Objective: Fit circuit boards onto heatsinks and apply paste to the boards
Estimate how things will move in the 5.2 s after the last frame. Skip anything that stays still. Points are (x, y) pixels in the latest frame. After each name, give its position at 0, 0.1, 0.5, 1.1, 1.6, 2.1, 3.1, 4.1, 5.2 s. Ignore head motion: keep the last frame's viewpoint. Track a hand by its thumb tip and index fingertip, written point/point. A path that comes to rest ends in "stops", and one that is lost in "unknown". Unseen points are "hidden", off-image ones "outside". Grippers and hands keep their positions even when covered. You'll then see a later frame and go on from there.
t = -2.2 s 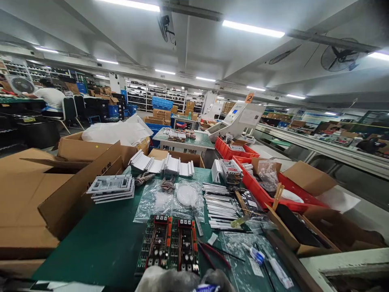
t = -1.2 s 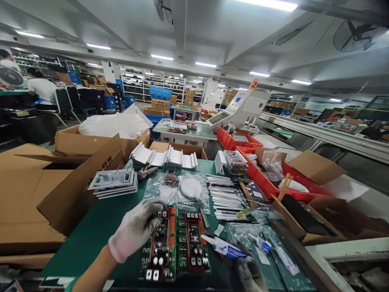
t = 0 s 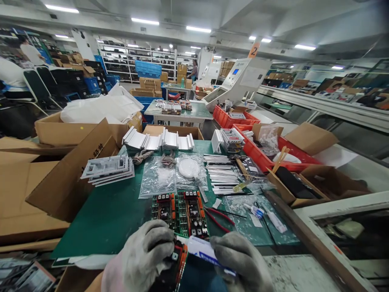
white and blue paste tube: (205, 252) (204, 252) (201, 252) (219, 238) (208, 242) (243, 220) (190, 204) (172, 199) (172, 203)
green circuit board with orange connectors: (170, 266) (170, 267) (170, 267) (167, 264) (160, 248) (194, 228) (166, 223) (174, 226) (174, 225)
left hand: (171, 263)/(173, 252) (170, 259)/(174, 251) (173, 257)/(177, 254) (167, 247)/(168, 238) (149, 217)/(147, 213) (183, 197)/(184, 197) (159, 199)/(160, 196) (169, 229)/(164, 205) (169, 230)/(163, 206)
right hand: (220, 267)/(214, 252) (217, 266)/(210, 255) (221, 272)/(210, 263) (232, 248)/(229, 236) (220, 247)/(220, 236) (250, 225)/(252, 222) (199, 205)/(195, 199) (171, 197)/(169, 194) (171, 201)/(169, 200)

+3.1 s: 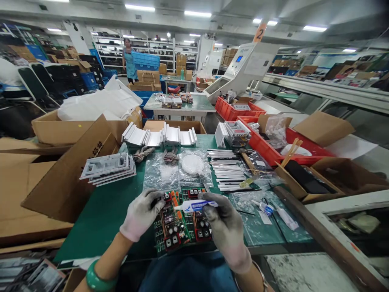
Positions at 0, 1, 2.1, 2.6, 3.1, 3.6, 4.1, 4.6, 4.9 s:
white and blue paste tube: (196, 206) (176, 200) (177, 205) (177, 208) (184, 210) (177, 213) (178, 213) (194, 217) (188, 219)
left hand: (162, 199)/(163, 196) (174, 230)/(167, 205) (174, 231)/(167, 206) (173, 229)/(167, 207) (174, 240)/(173, 205) (175, 240)/(169, 205) (175, 237)/(168, 207) (171, 260)/(173, 213) (172, 262)/(173, 216)
right hand: (206, 207)/(201, 200) (175, 198)/(173, 195) (175, 203)/(173, 201) (180, 207)/(174, 206) (193, 210)/(188, 204) (182, 212)/(178, 210) (186, 213)/(180, 211) (207, 217)/(201, 212) (198, 216)/(192, 214)

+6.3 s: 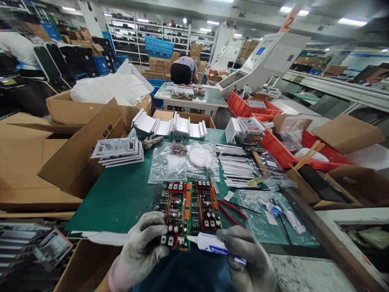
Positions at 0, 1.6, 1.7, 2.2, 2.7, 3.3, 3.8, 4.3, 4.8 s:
white and blue paste tube: (216, 247) hidden (233, 219) (217, 231) (212, 239) (208, 240) (232, 214) (201, 229) (147, 233)
green circuit board with orange connectors: (176, 221) (121, 188) stops
green circuit board with orange connectors: (176, 191) (171, 207) (169, 209) (175, 252) (176, 251) (175, 251) (155, 248) (136, 241) (136, 239)
left hand: (168, 249)/(169, 233) (170, 186)/(170, 183) (167, 189)/(168, 186) (176, 245)/(180, 234) (173, 238)/(181, 238) (176, 246)/(180, 237) (153, 228)/(153, 220) (133, 217)/(135, 214) (138, 242)/(136, 213)

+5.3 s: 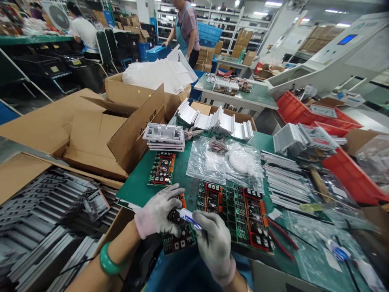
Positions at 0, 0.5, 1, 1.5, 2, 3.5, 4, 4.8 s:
white and blue paste tube: (189, 218) (191, 217) (201, 232) (197, 230) (198, 229) (232, 281) (246, 250) (225, 240)
green circuit board with orange connectors: (177, 224) (177, 223) (179, 222) (177, 222) (179, 223) (189, 238) (193, 242) (193, 240)
left hand: (182, 237)/(180, 207) (182, 236)/(178, 207) (180, 263)/(182, 211) (178, 253)/(183, 219) (182, 259)/(179, 218) (174, 276)/(179, 255) (179, 282)/(188, 265) (181, 281)/(189, 266)
right hand: (200, 221)/(192, 218) (203, 222)/(195, 218) (211, 239)/(205, 231) (207, 236)/(202, 229) (208, 232)/(202, 226) (250, 281)/(238, 269) (262, 265)/(256, 252) (241, 250)/(228, 241)

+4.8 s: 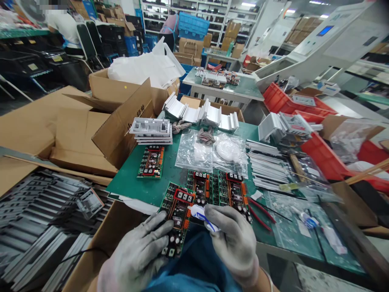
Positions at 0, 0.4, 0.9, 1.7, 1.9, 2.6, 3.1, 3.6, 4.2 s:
white and blue paste tube: (202, 216) (248, 210) (255, 216) (263, 223) (262, 227) (247, 234) (247, 241) (247, 241) (231, 244)
green circuit board with orange connectors: (174, 219) (166, 208) (147, 160) (150, 158) stops
green circuit board with orange connectors: (199, 189) (199, 189) (199, 189) (192, 203) (188, 210) (206, 247) (204, 249) (202, 246) (182, 217)
left hand: (165, 254)/(172, 242) (156, 240)/(160, 222) (142, 170)/(141, 166) (191, 218)/(190, 217) (182, 196)/(184, 185) (199, 237)/(204, 228) (196, 233)/(209, 236) (197, 234)/(206, 231) (178, 196)/(178, 192)
right hand: (216, 222)/(204, 215) (255, 213)/(255, 203) unknown

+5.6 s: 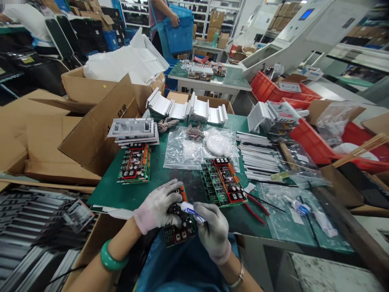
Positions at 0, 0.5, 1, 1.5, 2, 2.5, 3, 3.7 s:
white and blue paste tube: (192, 212) (193, 211) (207, 220) (201, 217) (218, 224) (211, 233) (209, 234) (202, 211)
left hand: (183, 228)/(180, 200) (183, 227)/(179, 199) (183, 249)/(184, 208) (181, 255)/(179, 210) (178, 241)/(182, 215) (175, 239)/(176, 229) (173, 240)/(174, 231) (167, 243)/(173, 238)
right hand: (200, 215)/(193, 209) (202, 216)/(192, 210) (218, 226)/(212, 219) (208, 220)/(202, 214) (230, 229)/(223, 220) (220, 235)/(213, 229) (221, 229)/(214, 224) (212, 212)/(202, 206)

